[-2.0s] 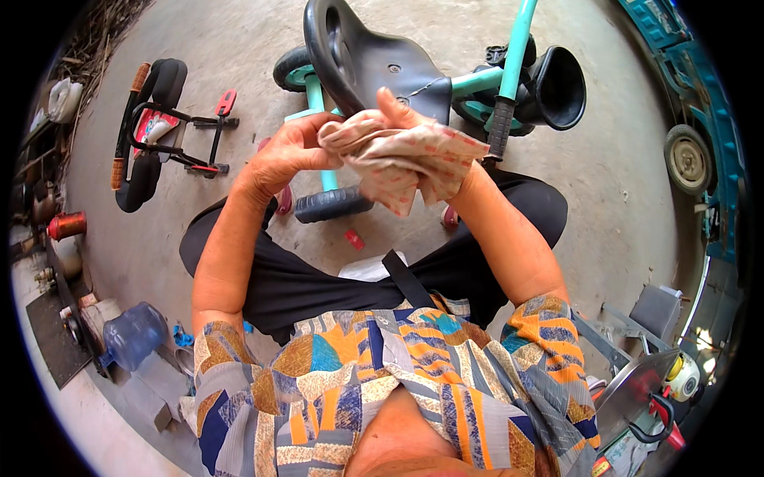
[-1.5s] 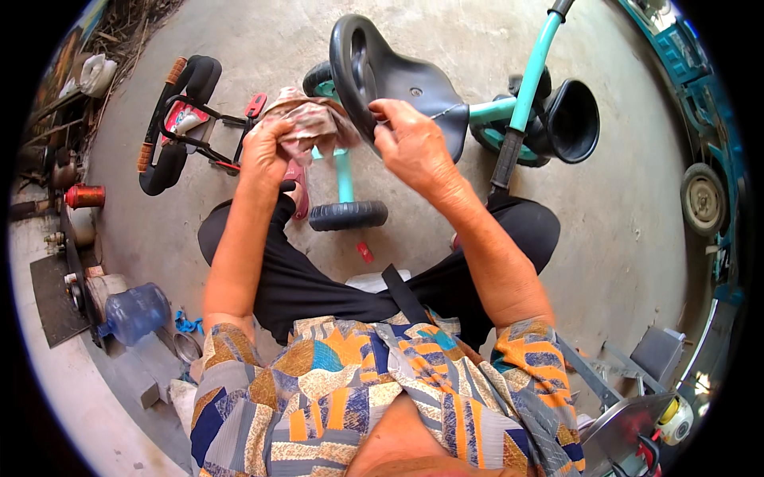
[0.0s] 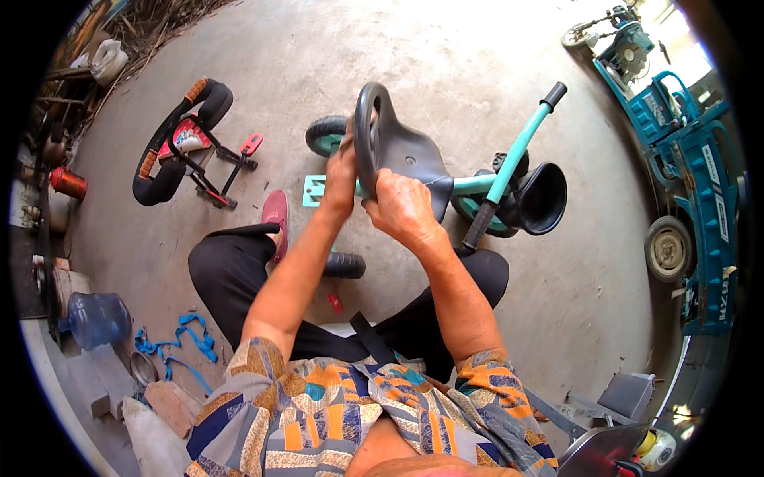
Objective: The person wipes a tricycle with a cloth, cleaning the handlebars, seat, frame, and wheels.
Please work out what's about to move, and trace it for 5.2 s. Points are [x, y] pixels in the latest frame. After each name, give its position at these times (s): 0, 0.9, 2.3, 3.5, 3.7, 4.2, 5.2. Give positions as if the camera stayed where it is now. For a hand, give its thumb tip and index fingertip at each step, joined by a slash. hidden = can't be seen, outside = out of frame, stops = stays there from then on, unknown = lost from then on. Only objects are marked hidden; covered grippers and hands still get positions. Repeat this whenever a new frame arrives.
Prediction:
white cloth with red pattern: [350, 129] [351, 175] [380, 277] [337, 213] [334, 211] [331, 217] [316, 224]
teal tricycle with black seat: [415, 173] [418, 173] [411, 197] [412, 200] [413, 201] [409, 203] [403, 205]
left hand: [359, 145]/[367, 131] [363, 201]/[368, 190] [367, 284]/[367, 284] [358, 230]/[361, 212] [339, 232]/[344, 212] [349, 239]/[352, 218] [310, 224]/[312, 211]
right hand: [370, 201]/[383, 188] [355, 189]/[381, 181] [416, 208]/[424, 196] [416, 229]/[416, 209] [413, 231]/[406, 201] [408, 232]/[403, 202] [399, 229]/[403, 205]

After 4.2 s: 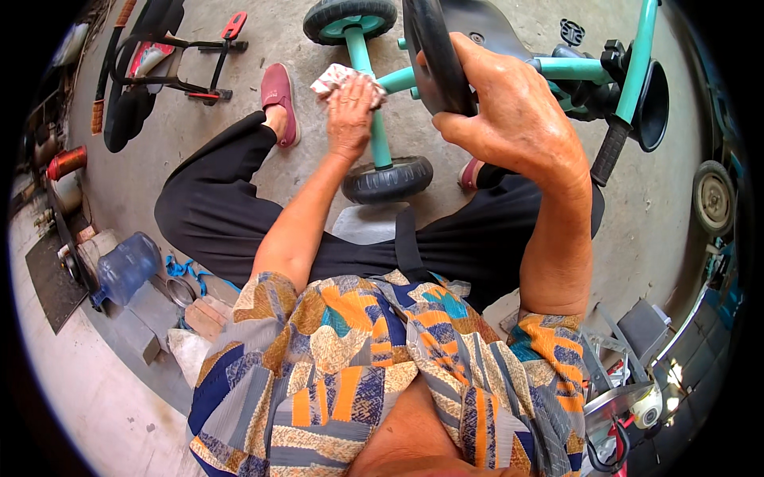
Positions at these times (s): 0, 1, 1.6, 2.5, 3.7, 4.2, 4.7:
white cloth with red pattern: [340, 83] [324, 94] [321, 85] [379, 156] [388, 165] [392, 166] [430, 127]
teal tricycle with black seat: [454, 66] [443, 68] [437, 70] [438, 77] [426, 73] [421, 60] [407, 39]
left hand: [368, 107]/[369, 82] [316, 96]/[316, 80] [325, 92]/[322, 84] [411, 174]/[412, 164] [386, 202]/[397, 169] [400, 199]/[402, 160] [447, 145]/[437, 131]
right hand: [453, 110]/[442, 63] [438, 106]/[442, 68] [438, 103]/[446, 76] [439, 101]/[448, 72] [429, 100]/[430, 66] [402, 99]/[397, 74] [439, 18]/[429, 3]

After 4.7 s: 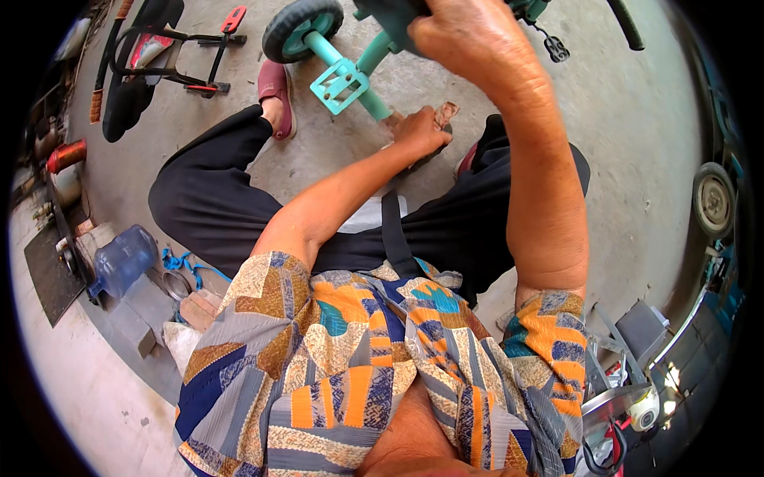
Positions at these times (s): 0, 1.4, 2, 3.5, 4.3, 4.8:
white cloth with red pattern: [427, 119] [379, 154] [410, 143] [422, 139] [409, 135] [434, 132]
teal tricycle with black seat: [400, 24] [407, 36] [404, 33] [418, 40] [428, 35] [430, 33]
left hand: [444, 138]/[434, 124] [379, 165]/[377, 161] [395, 152]/[402, 143] [432, 137]/[426, 125] [410, 106]/[415, 112] [431, 121]/[431, 115]
right hand: [431, 3]/outside outside outside [499, 16]/[503, 4] [503, 30]/[501, 28] [502, 27]/[506, 20]

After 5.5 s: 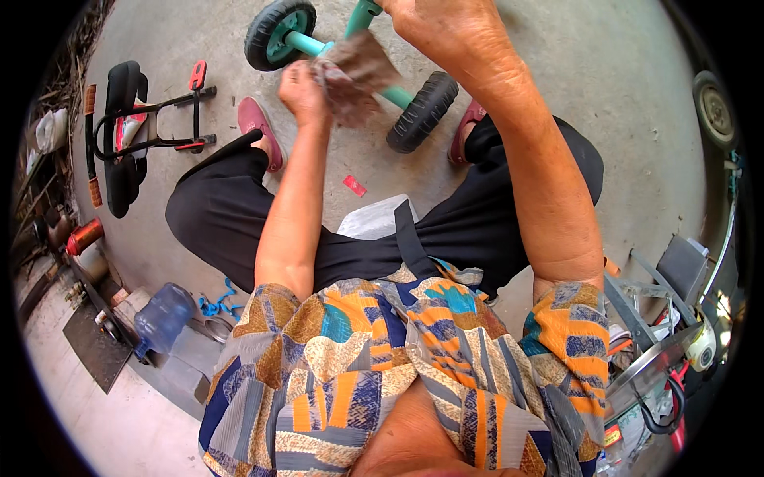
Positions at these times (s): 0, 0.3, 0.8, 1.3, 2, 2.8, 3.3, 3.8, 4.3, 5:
white cloth with red pattern: [355, 79] [335, 53] [337, 63] [330, 86] [347, 103] [282, 63] [276, 86] [282, 94] [291, 105] [268, 107]
teal tricycle with black seat: [364, 14] [362, 8] [366, 7] [370, 13] [379, 30] [390, 10] [364, 22] [365, 27] stops
left hand: [306, 64]/[310, 60] [341, 54]/[335, 44] [355, 99]/[351, 72] [320, 71]/[321, 74] [343, 97]/[341, 96] [294, 71]/[272, 61] [290, 89]/[267, 93] [288, 94]/[276, 99] [287, 89]/[283, 99] [257, 86]/[260, 85]
right hand: outside outside outside outside [418, 15]/outside [414, 22]/outside [409, 6]/outside [416, 7]/outside [427, 55]/[432, 33] [421, 111]/[418, 107]

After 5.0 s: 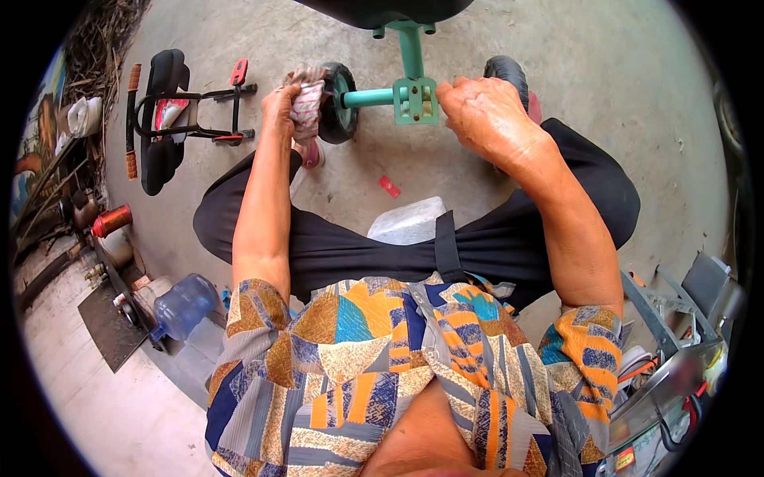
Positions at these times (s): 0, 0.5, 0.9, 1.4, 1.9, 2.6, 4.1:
white cloth with red pattern: [308, 105] [317, 85] [328, 87] [341, 76] [348, 75] [325, 117] [326, 63]
left hand: [298, 84]/[300, 84] [330, 96]/[307, 74] [330, 77]/[326, 72] [353, 72]/[350, 74] [357, 75]/[348, 82] [307, 107]/[300, 105] [337, 72]/[327, 57]
right hand: [456, 109]/[453, 105] [449, 118]/[444, 112] [447, 130]/[441, 127] [453, 149]/[447, 143] [447, 158]/[445, 147] [422, 151]/[413, 144] [425, 168]/[420, 159]

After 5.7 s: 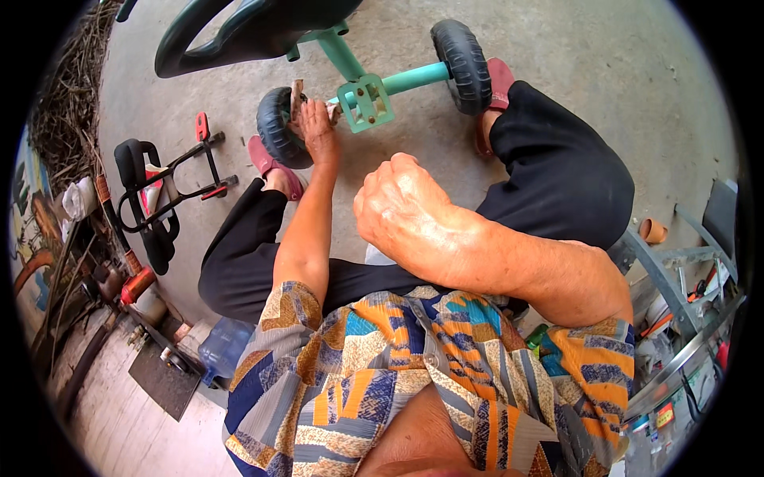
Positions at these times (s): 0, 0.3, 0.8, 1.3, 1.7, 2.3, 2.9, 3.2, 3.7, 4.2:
white cloth with red pattern: [304, 105] [317, 109] [412, 69] [401, 99] [420, 96] [414, 94] [352, 132] [359, 150] [386, 124] [387, 121]
left hand: [326, 114]/[317, 98] [302, 105]/[308, 106] [405, 60]/[406, 34] [419, 95]/[409, 79] [431, 99]/[419, 81] [413, 88]/[418, 80] [355, 138]/[366, 110] [351, 152]/[361, 113] [358, 138]/[365, 123] [378, 165]/[366, 102]
right hand: [397, 217]/[390, 206] [383, 226]/[374, 210] [378, 242]/[363, 224] [387, 239]/[378, 217] [395, 244]/[384, 225] [418, 202]/[413, 198] [374, 158]/[374, 115] [381, 125]/[375, 124] [412, 83]/[404, 88] [396, 74]/[392, 82]

